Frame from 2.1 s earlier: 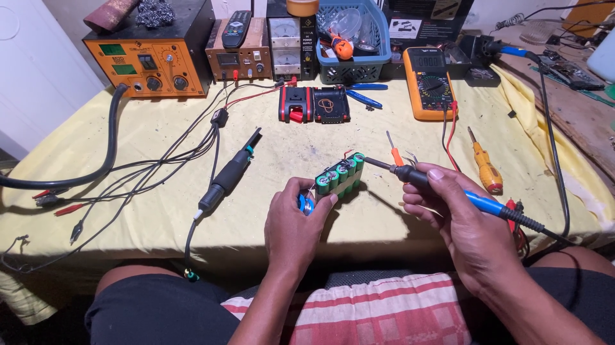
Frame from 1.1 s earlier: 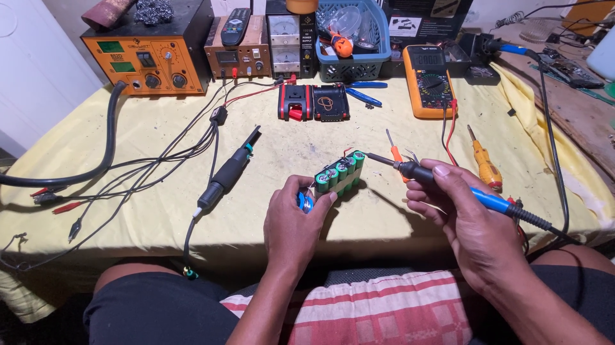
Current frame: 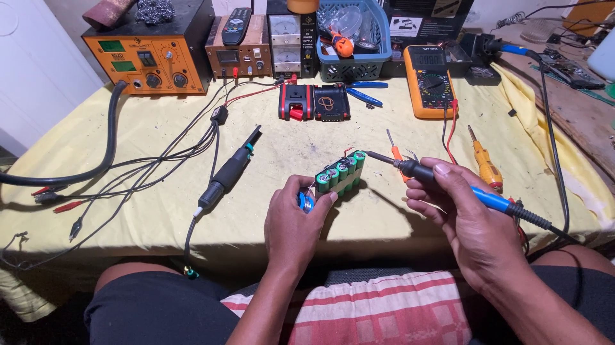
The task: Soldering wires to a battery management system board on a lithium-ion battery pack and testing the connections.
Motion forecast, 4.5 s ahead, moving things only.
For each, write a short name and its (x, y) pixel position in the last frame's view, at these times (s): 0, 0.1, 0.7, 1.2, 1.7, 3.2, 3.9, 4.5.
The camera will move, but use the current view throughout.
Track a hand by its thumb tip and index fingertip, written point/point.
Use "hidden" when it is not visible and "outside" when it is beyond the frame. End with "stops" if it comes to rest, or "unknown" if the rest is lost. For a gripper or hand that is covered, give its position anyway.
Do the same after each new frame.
blue and black soldering iron: (457, 186) (458, 185) (454, 189) (471, 174) (486, 176) (476, 140) (482, 162) (448, 179)
blue solder wire spool: (306, 200) (306, 201) (306, 201) (289, 197) (276, 180) stops
steel wool ball: (155, 11) (155, 11) (155, 11) (155, 11) (155, 11) outside (251, 82) (305, 129)
left hand: (331, 194)/(317, 188) (331, 193)/(316, 188) (331, 193)/(317, 187) (306, 205)/(290, 170) (284, 182)/(277, 160) (149, 14)/outside (249, 104)/(246, 87) (309, 137)/(299, 128)
right hand: (439, 167)/(423, 161) (439, 166)/(422, 161) (438, 169)/(419, 165) (467, 160)/(448, 153) (484, 159)/(465, 153) (494, 124)/(475, 131) (495, 147)/(468, 138) (435, 158)/(408, 141)

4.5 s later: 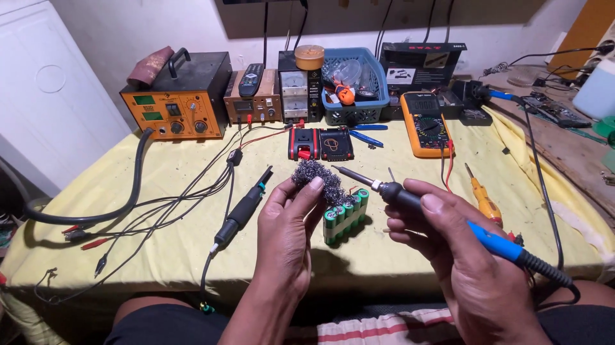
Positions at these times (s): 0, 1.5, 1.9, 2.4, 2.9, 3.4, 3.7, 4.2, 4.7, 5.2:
blue and black soldering iron: (442, 218) (431, 249) (427, 248) (433, 248) (459, 235) (480, 233) (468, 227) (481, 217) (483, 213) (470, 217)
steel wool ball: (317, 180) (296, 212) (305, 212) (309, 214) (299, 199) (298, 166) (305, 176) (261, 111) (186, 74) (188, 74)
left hand: (319, 182)/(310, 173) (297, 209)/(289, 207) (306, 210)/(296, 205) (309, 213)/(300, 210) (302, 197)/(290, 192) (298, 175)/(293, 162) (299, 184)/(299, 168) (266, 126)/(252, 111) (188, 84)/(175, 71) (201, 87)/(167, 60)
right hand: (429, 200)/(405, 184) (396, 237)/(376, 221) (404, 223)/(384, 225) (413, 224)/(392, 228) (443, 217)/(422, 214) (466, 216)/(445, 208) (455, 212)/(440, 204) (473, 204)/(455, 197) (470, 199)/(458, 191) (457, 207)/(447, 199)

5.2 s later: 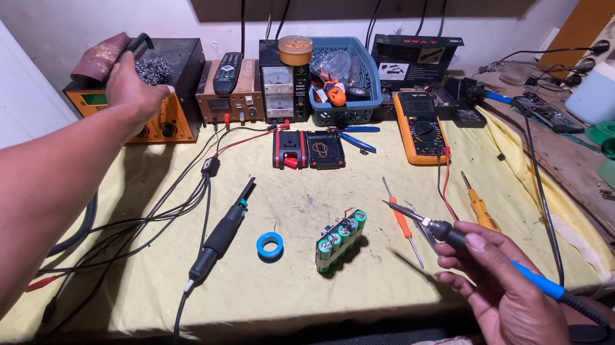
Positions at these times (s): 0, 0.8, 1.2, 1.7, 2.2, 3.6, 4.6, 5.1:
blue and black soldering iron: (485, 252) (474, 258) (468, 265) (463, 267) (462, 268) (546, 187) hidden hidden
left hand: (171, 88)/(127, 53) (309, 219)/(268, 183) (347, 260)/(324, 230) (343, 259)/(327, 231) (344, 260)/(329, 231) (356, 262)/(324, 226) (352, 253)/(330, 226) (353, 256)/(330, 230)
right hand: (472, 241)/(458, 227) (455, 251)/(447, 235) (444, 255)/(431, 234) (439, 256)/(427, 236) (438, 258)/(427, 237) (509, 166)/(535, 174) unknown

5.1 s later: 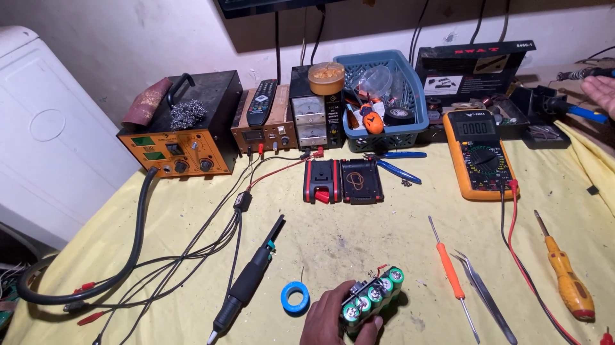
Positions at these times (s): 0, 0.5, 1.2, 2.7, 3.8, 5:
slim orange double-ended screwdriver: (450, 270) (450, 270) (450, 270) (505, 269) (495, 286) (484, 266)
curved metal tweezers: (485, 297) (485, 297) (490, 281) hidden hidden hidden
left hand: (377, 320)/(353, 283) (378, 322)/(352, 279) (377, 334)/(356, 287) (393, 334)/(373, 282) (387, 330)/(374, 283) (384, 329)/(372, 280)

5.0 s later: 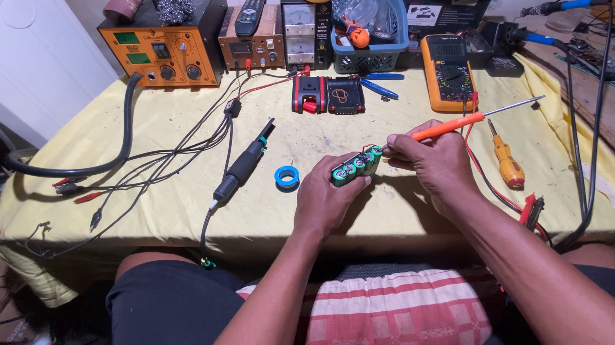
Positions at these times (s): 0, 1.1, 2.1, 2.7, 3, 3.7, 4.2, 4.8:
green battery pack: (357, 166) (371, 167) stops
slim orange double-ended screwdriver: (448, 127) (466, 152) (457, 131) (462, 134) (457, 132) (455, 126) stops
left hand: (366, 182)/(357, 154) (381, 177)/(372, 155) (386, 175)/(376, 157) stops
right hand: (384, 139)/(401, 141) (400, 150)/(402, 146) (393, 148)/(395, 150) (396, 149)/(397, 151) (391, 148)/(394, 149) stops

